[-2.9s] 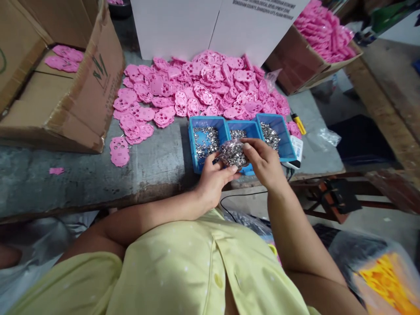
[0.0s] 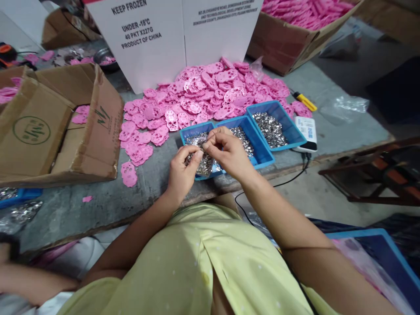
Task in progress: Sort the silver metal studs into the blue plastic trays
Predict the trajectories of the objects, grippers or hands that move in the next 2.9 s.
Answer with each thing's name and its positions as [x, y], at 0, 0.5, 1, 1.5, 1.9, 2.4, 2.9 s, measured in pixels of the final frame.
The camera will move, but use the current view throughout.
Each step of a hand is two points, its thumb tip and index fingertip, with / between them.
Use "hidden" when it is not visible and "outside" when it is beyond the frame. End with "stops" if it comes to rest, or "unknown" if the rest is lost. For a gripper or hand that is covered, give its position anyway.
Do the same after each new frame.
small clear bag of silver studs: [201, 161] [202, 165] [204, 158] [198, 155] [193, 156] [195, 154] [194, 142]
left hand: [201, 153]/[202, 154] [199, 155]/[200, 157] [198, 153]/[199, 156] [193, 152]/[190, 153] [190, 153]/[187, 154] [192, 154]/[190, 149] [194, 148]/[195, 128]
right hand: [204, 145]/[212, 152] [200, 151]/[205, 154] [212, 142]/[220, 148] [220, 137]/[218, 138] [229, 130]/[230, 139] [216, 137]/[218, 142] [205, 140]/[204, 139]

